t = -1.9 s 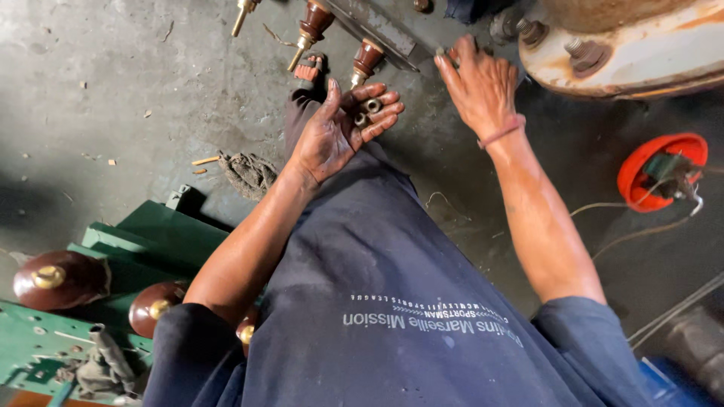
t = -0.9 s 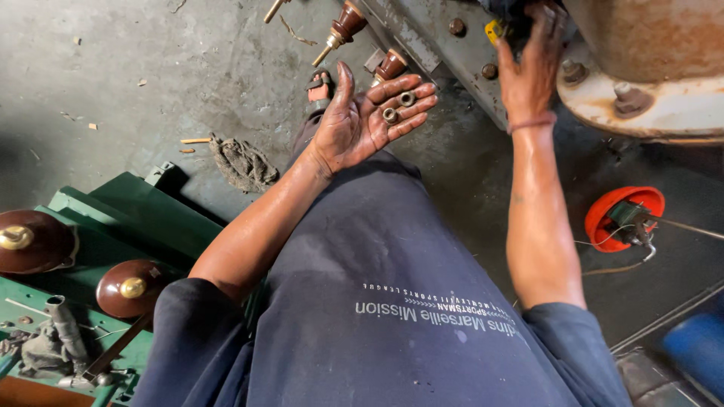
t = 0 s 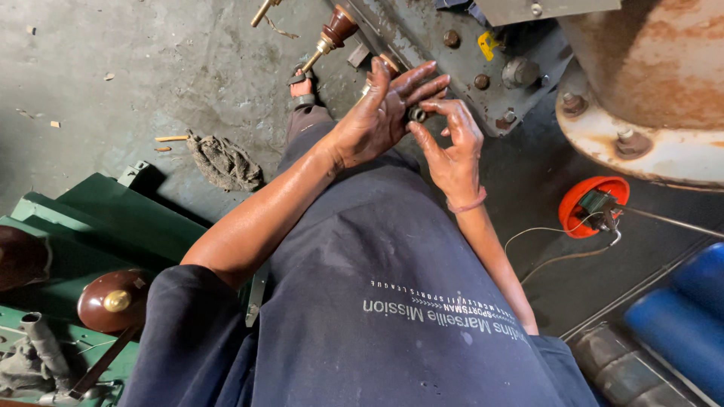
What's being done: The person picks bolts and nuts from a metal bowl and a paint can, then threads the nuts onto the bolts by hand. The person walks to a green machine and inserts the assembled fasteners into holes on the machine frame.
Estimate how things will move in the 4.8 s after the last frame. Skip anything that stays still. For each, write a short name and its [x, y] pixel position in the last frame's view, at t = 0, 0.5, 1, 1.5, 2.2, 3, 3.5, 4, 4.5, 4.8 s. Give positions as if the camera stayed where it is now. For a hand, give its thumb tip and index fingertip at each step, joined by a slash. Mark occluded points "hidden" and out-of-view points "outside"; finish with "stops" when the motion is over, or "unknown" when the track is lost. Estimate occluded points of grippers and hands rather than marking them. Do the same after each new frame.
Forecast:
steel hex nut: [412, 113] [428, 125] [435, 129] hidden hidden hidden hidden hidden hidden hidden
steel hex nut: [420, 114] [436, 128] [442, 135] [485, 142] [517, 104] [548, 104] [551, 39] hidden hidden hidden
left hand: [373, 65]/[436, 66] [415, 119]/[427, 106] [424, 131]/[431, 119] [435, 107]/[442, 108] [445, 54]/[449, 42] [454, 106]/[461, 101] [482, 93]/[486, 83] [445, 32]/[437, 34] [438, 30]/[430, 26] [433, 33]/[428, 27]
right hand: [414, 125]/[429, 108] [426, 143]/[443, 124] [427, 145]/[448, 129] [476, 148]/[491, 138] [513, 114]/[524, 98] [545, 110]/[553, 95] [533, 49]/[534, 36] [537, 47]/[530, 31] [476, 44]/[476, 28] [474, 41]/[477, 25]

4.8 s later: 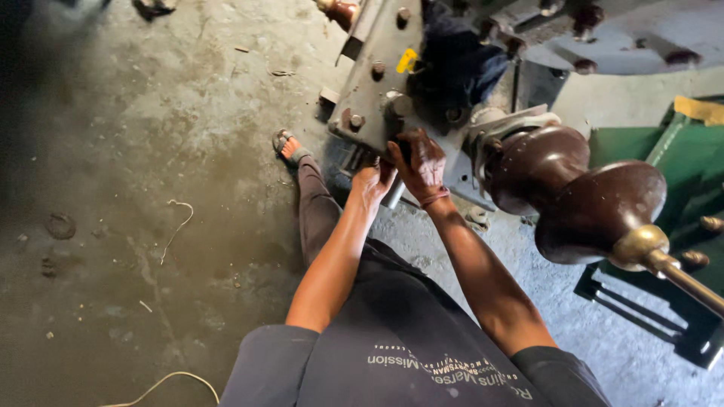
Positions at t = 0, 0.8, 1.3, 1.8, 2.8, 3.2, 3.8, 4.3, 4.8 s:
left hand: [378, 142]/[380, 137] [382, 138]/[388, 126] [389, 130]/[395, 121] [395, 132]/[399, 119] [399, 134]/[402, 122] [400, 138]/[401, 125] [400, 127]/[409, 137] [389, 145]/[393, 134] [385, 136]/[393, 130]
right hand: [391, 146]/[402, 139] [394, 139]/[404, 133] [400, 135]/[410, 131] [400, 136]/[411, 131] [405, 136]/[416, 132] [405, 138]/[415, 134] [405, 142]/[417, 133] [400, 152]/[399, 143] [392, 147]/[405, 139]

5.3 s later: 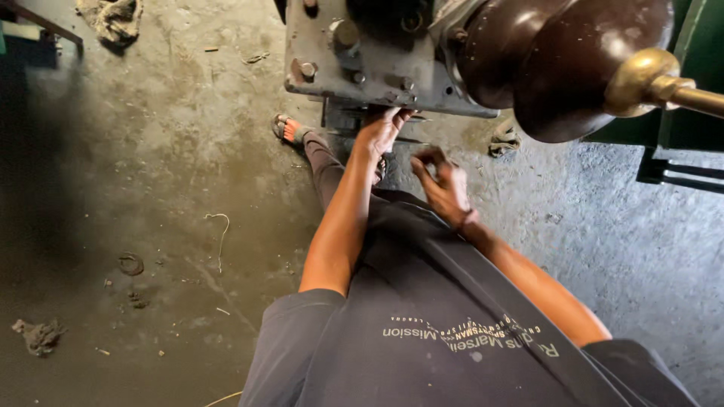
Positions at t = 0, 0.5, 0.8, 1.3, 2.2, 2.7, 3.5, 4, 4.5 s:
left hand: [405, 94]/[411, 92] [387, 92]/[385, 86] [392, 139]/[399, 136] [398, 93]/[398, 89] [392, 96]/[397, 85] [392, 98]/[397, 88] [403, 92]/[404, 83] [406, 99]/[401, 88] [401, 99]/[395, 82]
right hand: [416, 161]/[420, 156] [433, 160]/[436, 151] [400, 145]/[406, 138] [408, 101]/[419, 88] [400, 82]/[419, 86] [401, 88]/[416, 86] [407, 78]/[425, 84] stops

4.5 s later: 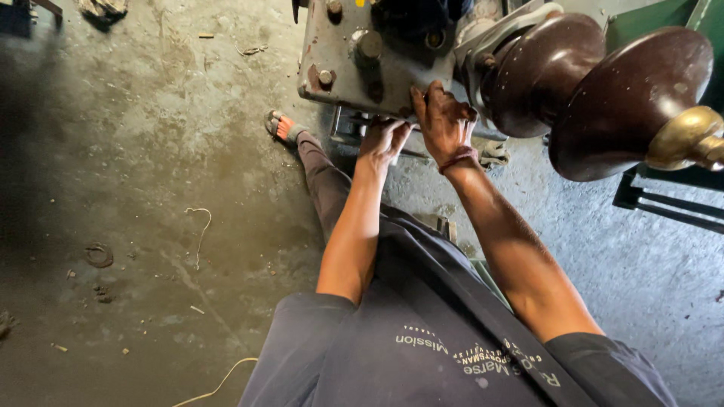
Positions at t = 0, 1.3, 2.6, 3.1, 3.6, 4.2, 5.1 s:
left hand: [404, 108]/[400, 90] [433, 99]/[439, 89] [421, 146]/[421, 149] [323, 143]/[328, 141] [321, 120]/[324, 118] [371, 125]/[374, 111] [378, 144]/[370, 170]
right hand: [415, 91]/[431, 99] [453, 105]/[462, 113] [423, 109]/[441, 111] [386, 30]/[395, 5] [373, 7]/outside [376, 127]/[379, 114] [399, 180]/[404, 168]

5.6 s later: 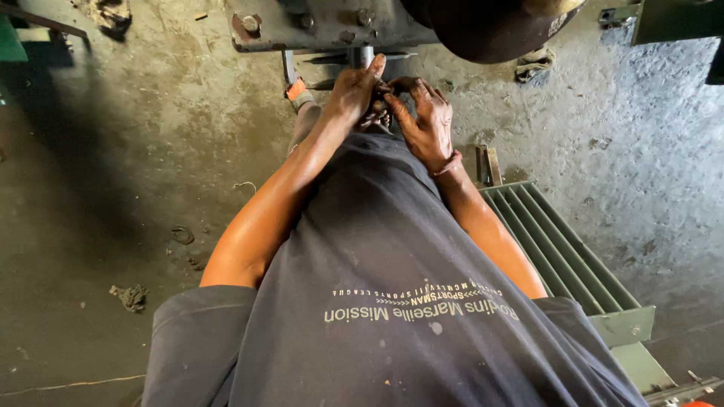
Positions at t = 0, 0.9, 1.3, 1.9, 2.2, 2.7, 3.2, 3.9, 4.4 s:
steel hex nut: hidden [419, 64] hidden hidden hidden [501, 81] [449, 53] [364, 7] hidden
left hand: [382, 59]/[379, 90] [392, 46]/[397, 71] [377, 80]/[381, 95] [403, 87]/[417, 95] [409, 88]/[419, 85] [426, 19]/[425, 22] [395, 66]/[388, 56] [337, 27]/[324, 1] [512, 48]/[512, 25]
right hand: [388, 98]/[396, 84] [414, 70]/[420, 59] [443, 38]/[443, 37] [391, 108]/[402, 88] [408, 100]/[422, 79] [499, 89]/[510, 79] [451, 77]/[455, 68] [359, 26]/outside [552, 87]/[562, 76]

